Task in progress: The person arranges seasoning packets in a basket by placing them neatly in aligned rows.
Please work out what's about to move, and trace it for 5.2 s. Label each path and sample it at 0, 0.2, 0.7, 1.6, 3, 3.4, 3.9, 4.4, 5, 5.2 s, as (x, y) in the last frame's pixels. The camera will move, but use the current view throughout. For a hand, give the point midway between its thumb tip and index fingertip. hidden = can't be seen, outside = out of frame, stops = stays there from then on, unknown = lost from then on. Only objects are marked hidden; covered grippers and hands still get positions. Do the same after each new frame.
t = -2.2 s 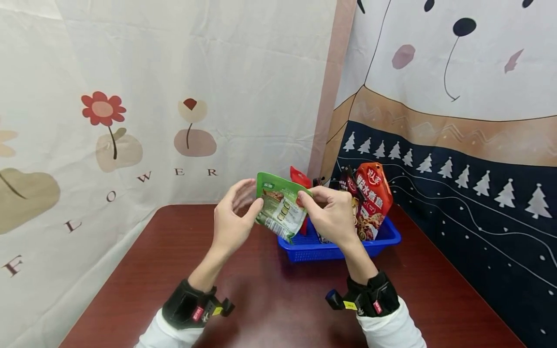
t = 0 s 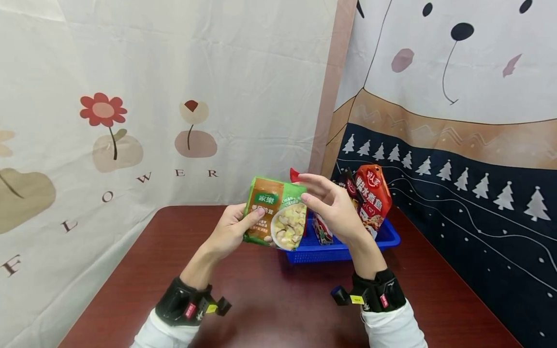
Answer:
green and brown seasoning packet: (276, 214) (278, 218) (281, 215) (291, 211) (309, 210) (303, 217) (299, 223) stops
left hand: (270, 213) (271, 216) (273, 215) (274, 204) (303, 251) stops
right hand: (303, 187) (300, 196) (303, 206) (310, 202) (319, 200) (311, 210) (306, 220) (311, 229) stops

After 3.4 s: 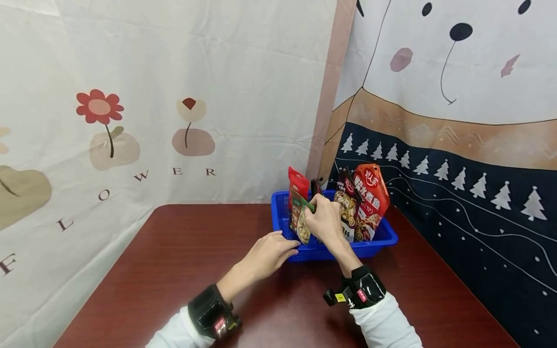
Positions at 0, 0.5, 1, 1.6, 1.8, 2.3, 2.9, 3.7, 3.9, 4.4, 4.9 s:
right hand: (309, 209) (305, 219) (309, 228) (307, 229) (305, 228) (311, 228) (310, 228) (304, 227) (308, 225) (302, 228) (302, 226)

